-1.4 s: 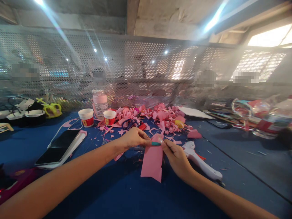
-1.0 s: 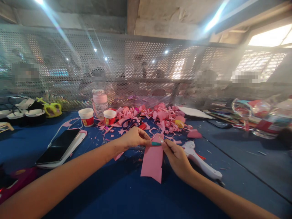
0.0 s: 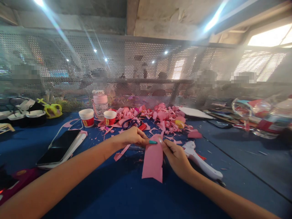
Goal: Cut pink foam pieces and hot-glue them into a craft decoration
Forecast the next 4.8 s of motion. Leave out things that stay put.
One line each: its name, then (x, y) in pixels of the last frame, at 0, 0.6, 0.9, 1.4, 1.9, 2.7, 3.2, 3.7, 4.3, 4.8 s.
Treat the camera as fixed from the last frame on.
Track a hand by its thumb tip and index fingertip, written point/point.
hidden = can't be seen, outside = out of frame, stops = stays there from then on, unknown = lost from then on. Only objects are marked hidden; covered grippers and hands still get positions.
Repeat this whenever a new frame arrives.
pink foam sheet: (153, 159) (152, 159) (151, 159) (152, 160) (149, 153) (150, 156) (150, 157) (146, 149) (128, 135) (121, 132)
left hand: (156, 143)/(150, 145) (157, 145)/(148, 145) (156, 144)/(149, 144) (155, 147)/(150, 145) (154, 133)/(150, 141) (156, 139)/(152, 143) (159, 141)/(148, 146) (154, 135)/(143, 140) (137, 124)/(130, 127) (131, 120)/(124, 123)
right hand: (160, 140)/(165, 152) (161, 141)/(164, 152) (161, 141)/(163, 152) (160, 142)/(164, 153) (155, 147)/(152, 143) (156, 146)/(153, 145) (156, 145)/(158, 151) (165, 140)/(162, 138) (157, 137)/(154, 136) (143, 123)/(139, 124)

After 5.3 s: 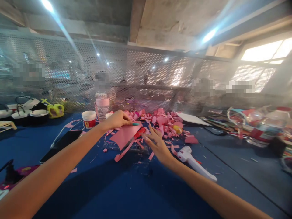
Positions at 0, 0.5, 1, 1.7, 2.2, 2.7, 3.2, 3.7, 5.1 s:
pink foam sheet: (125, 135) (134, 144) (138, 147) (136, 154) (136, 155) (137, 158) (139, 161) stops
left hand: (136, 125)/(127, 128) (144, 132)/(141, 134) (145, 138)/(146, 138) (143, 144)/(145, 143) (143, 143)/(141, 145) (142, 147)/(143, 145) (146, 151)/(144, 147) (145, 153)/(144, 148) (145, 149)/(144, 147)
right hand: (145, 138)/(141, 133) (149, 135)/(146, 140) (150, 133)/(148, 139) (148, 136)/(151, 145) (148, 137)/(151, 146) (147, 138)/(151, 147) (147, 138)/(149, 144) (145, 141)/(147, 146) (147, 138)/(148, 147)

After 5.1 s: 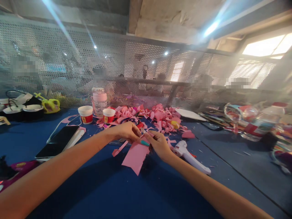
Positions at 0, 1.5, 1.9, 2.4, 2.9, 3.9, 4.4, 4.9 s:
pink foam sheet: (137, 156) (109, 154) (120, 158) (124, 153) stops
clear plastic ruler: hidden (125, 141) (126, 130) hidden hidden hidden hidden hidden
left hand: (142, 143)/(141, 141) (120, 143)/(119, 144) (128, 146)/(122, 146) (128, 149)/(129, 139) (127, 157)/(124, 136) (127, 157)/(124, 139) (130, 160)/(124, 139) (122, 154)/(124, 138)
right hand: (144, 133)/(146, 141) (126, 146)/(119, 142) (130, 129)/(127, 127) (137, 138)/(130, 131) (133, 148)/(126, 137) (133, 149)/(128, 135) (133, 150)/(124, 136) (132, 154)/(124, 134)

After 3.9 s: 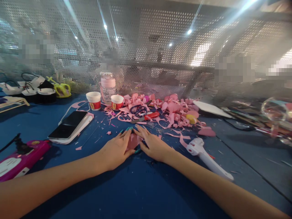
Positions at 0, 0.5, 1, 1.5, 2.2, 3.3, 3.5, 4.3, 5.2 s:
left hand: (133, 149)/(132, 130) (136, 152)/(131, 130) (129, 145)/(132, 129) (131, 146)/(133, 129) (130, 148)/(137, 137) (130, 145)/(133, 128) (132, 145)/(134, 129) (130, 146)/(134, 132) (128, 147)/(135, 127)
right hand: (141, 142)/(136, 126) (140, 142)/(131, 127) (139, 146)/(132, 125) (138, 145)/(133, 129) (139, 147)/(132, 133) (139, 147)/(134, 133) (139, 147)/(134, 133) (141, 148)/(135, 138) (140, 148)/(135, 136)

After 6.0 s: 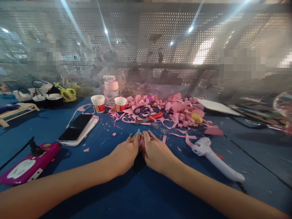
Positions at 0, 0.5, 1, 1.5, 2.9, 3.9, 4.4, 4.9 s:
pink foam sheet: (142, 143) (143, 143) (141, 144) (139, 145) (138, 147) (138, 147) (138, 148) (138, 149)
left hand: (130, 151)/(142, 135) (128, 154)/(142, 136) (128, 154)/(141, 133) (133, 149)/(139, 128) (132, 161)/(142, 136) (143, 168)/(145, 143) (142, 166)/(144, 143) (141, 169)/(145, 146)
right hand: (145, 149)/(140, 137) (146, 149)/(142, 135) (145, 148)/(141, 131) (147, 147)/(142, 131) (149, 148)/(147, 132) (152, 164)/(143, 144) (149, 165)/(144, 139) (149, 164)/(144, 137)

